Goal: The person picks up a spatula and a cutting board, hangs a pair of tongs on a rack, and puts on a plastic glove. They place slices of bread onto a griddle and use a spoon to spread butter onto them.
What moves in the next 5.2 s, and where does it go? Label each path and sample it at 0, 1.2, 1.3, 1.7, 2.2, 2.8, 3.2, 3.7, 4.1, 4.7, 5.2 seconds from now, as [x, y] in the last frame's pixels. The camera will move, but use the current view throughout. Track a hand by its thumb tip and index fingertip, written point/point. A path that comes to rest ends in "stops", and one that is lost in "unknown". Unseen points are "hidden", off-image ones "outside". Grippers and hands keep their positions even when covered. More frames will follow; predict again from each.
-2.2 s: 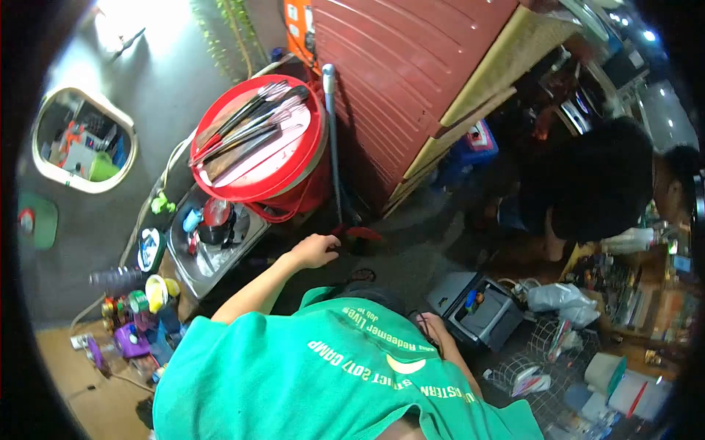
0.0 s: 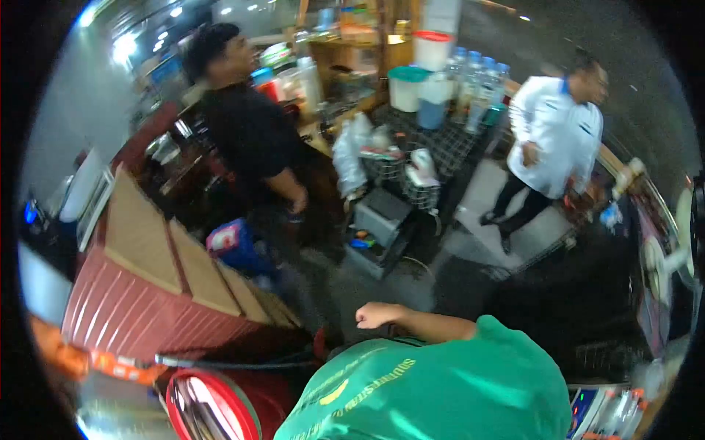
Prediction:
metal tongs with red handle: [201, 416] [283, 308] [283, 309] [293, 298] [305, 285] [322, 279] [319, 286] [308, 294] [302, 297] [306, 293] [307, 290]

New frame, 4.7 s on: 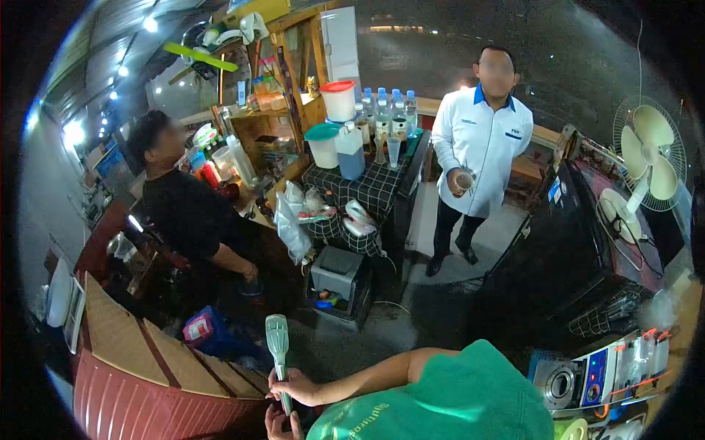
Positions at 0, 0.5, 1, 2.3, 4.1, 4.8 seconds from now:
metal tongs with red handle: [281, 364] [281, 361] [282, 360] [284, 368] [291, 391] [295, 396]
left hand: [294, 413]/[284, 410] [289, 407]/[281, 402] [296, 404]/[288, 405] [299, 403]/[287, 395] outside outside
right hand: [271, 386]/[272, 382] [273, 385]/[274, 383] [275, 385]/[275, 383] [278, 389]/[278, 389] [283, 409]/[279, 410] [291, 412]/[291, 411]

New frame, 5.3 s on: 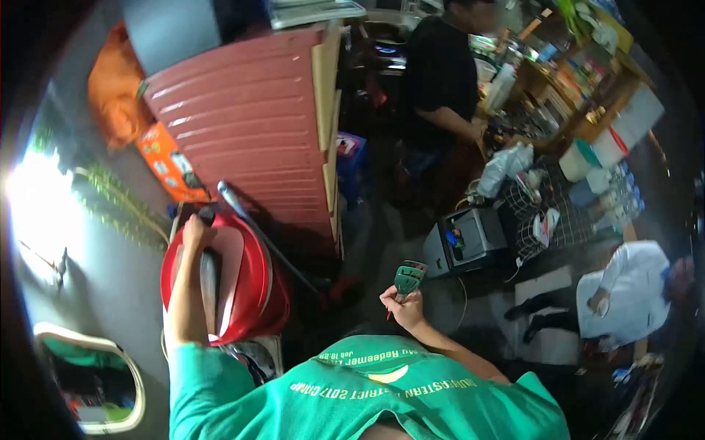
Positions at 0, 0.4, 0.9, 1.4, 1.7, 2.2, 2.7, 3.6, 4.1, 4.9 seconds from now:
metal tongs with red handle: [404, 287] [401, 274] [376, 274] [482, 282] [535, 291] [472, 253] [500, 251] [485, 247] [475, 269] hidden
dark wooden cutting board: [203, 275] [164, 304] [159, 340] [271, 315] [297, 310] [436, 259] [470, 229] [445, 211] [465, 246] [466, 255]
left hand: [212, 225]/[199, 215] [119, 264]/[110, 254] [90, 345]/[73, 343] [190, 297]/[171, 280] [272, 295]/[268, 274] [449, 318]/[473, 307] [447, 277]/[470, 270] [443, 266]/[441, 261] [449, 289]/[446, 257] [455, 291]/[443, 257]
right hand: [383, 293]/[384, 295] [386, 286]/[388, 286] [373, 292]/[372, 290] [477, 279]/[463, 295] [557, 284]/[536, 295] [468, 243]/[456, 258] [493, 237]/[487, 239] [484, 231]/[475, 231] [483, 245]/[475, 247] [470, 264]/[465, 254]

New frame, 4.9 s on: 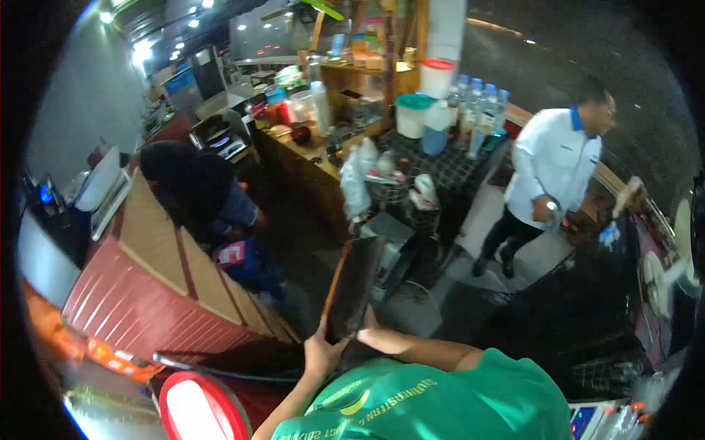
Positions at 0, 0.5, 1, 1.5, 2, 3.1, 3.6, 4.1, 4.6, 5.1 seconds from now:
metal tongs with red handle: hidden hidden hidden [341, 278] [343, 287] [334, 294] [336, 303] [337, 301] [311, 295] [326, 281]
dark wooden cutting board: [352, 288] [364, 280] [356, 268] [327, 261] [336, 271] [326, 278] [327, 288] [329, 285] [307, 281] [317, 266]
left hand: [349, 332]/[321, 311] [354, 331]/[324, 305] [355, 324]/[336, 293] [357, 316]/[357, 313] [353, 318]/[360, 316] [342, 329]/[346, 328] [336, 342]/[342, 345] [339, 333]/[347, 331] [319, 322]/[326, 322] [331, 318]/[337, 315]
right hand: [359, 294]/[348, 290] [363, 288]/[347, 287] [366, 264]/[349, 272] [354, 269]/[358, 264] [359, 284]/[359, 281] [344, 293]/[348, 288] [345, 298]/[359, 292] [343, 297]/[351, 300] [385, 293]/[361, 253] [344, 277]/[356, 283]

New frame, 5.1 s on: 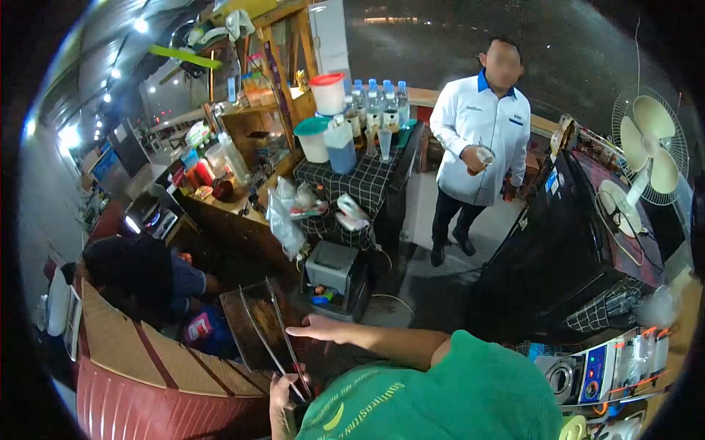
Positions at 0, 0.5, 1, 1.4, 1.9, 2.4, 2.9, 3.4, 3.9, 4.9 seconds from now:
metal tongs with red handle: [275, 338] [305, 337] [298, 329] [304, 316] [321, 305] [341, 290] [338, 288] [328, 273] [307, 274] [287, 283]
dark wooden cutting board: [262, 327] [294, 321] [297, 317] [304, 303] [316, 297] [335, 283] [343, 280] [325, 266] [305, 268] [289, 275]
left hand: [294, 371]/[300, 365] [305, 380]/[310, 372] [290, 375]/[274, 362] [284, 355]/[279, 340] [298, 350]/[295, 331] [321, 331]/[318, 316] [337, 325]/[325, 305] [317, 308]/[306, 287] [291, 309]/[277, 290] [278, 330]/[255, 301]
right hand: [289, 330]/[307, 328] [312, 315]/[304, 321] [317, 318]/[312, 321] [318, 302]/[316, 305] [331, 296]/[323, 302] [350, 283]/[345, 285] [350, 273]/[343, 280] [330, 287]/[328, 264] [312, 277]/[314, 275] [293, 279]/[296, 285]

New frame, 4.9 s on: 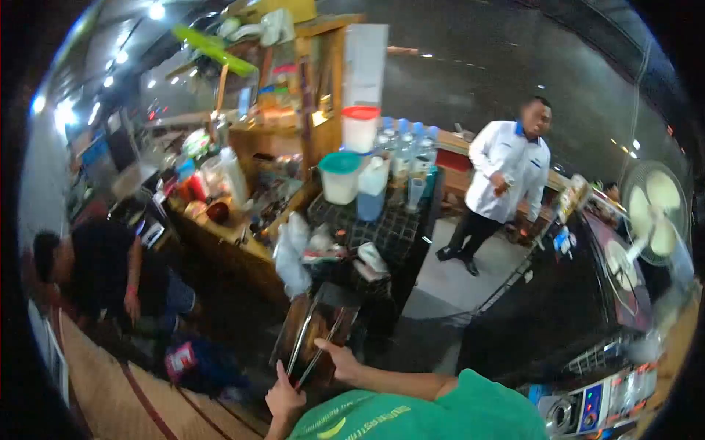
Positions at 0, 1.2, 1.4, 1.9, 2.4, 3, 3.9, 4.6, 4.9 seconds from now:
metal tongs with red handle: [311, 341] [138, 297] [109, 308] [79, 278] [73, 257] [68, 247] [70, 245] [86, 228] [111, 249]
dark wooden cutting board: [313, 333] [157, 289] [119, 296] [72, 272] [80, 254] [74, 242] [75, 241] [91, 226] [111, 243]
left hand: [302, 391]/[273, 359] [193, 328]/[181, 324] [170, 324]/[160, 324] [123, 293]/[109, 304] [106, 262]/[98, 275] [96, 259]/[86, 259] [92, 255]/[86, 253] [90, 246]/[95, 242] [106, 267]/[99, 258]
right hand: [319, 339]/[318, 342] [290, 317]/[286, 319] [286, 313]/[282, 313] [237, 306]/[237, 306] [202, 324]/[218, 334] [149, 249]/[159, 247] [132, 243]/[135, 246] [128, 235]/[130, 232] [110, 226]/[112, 231]

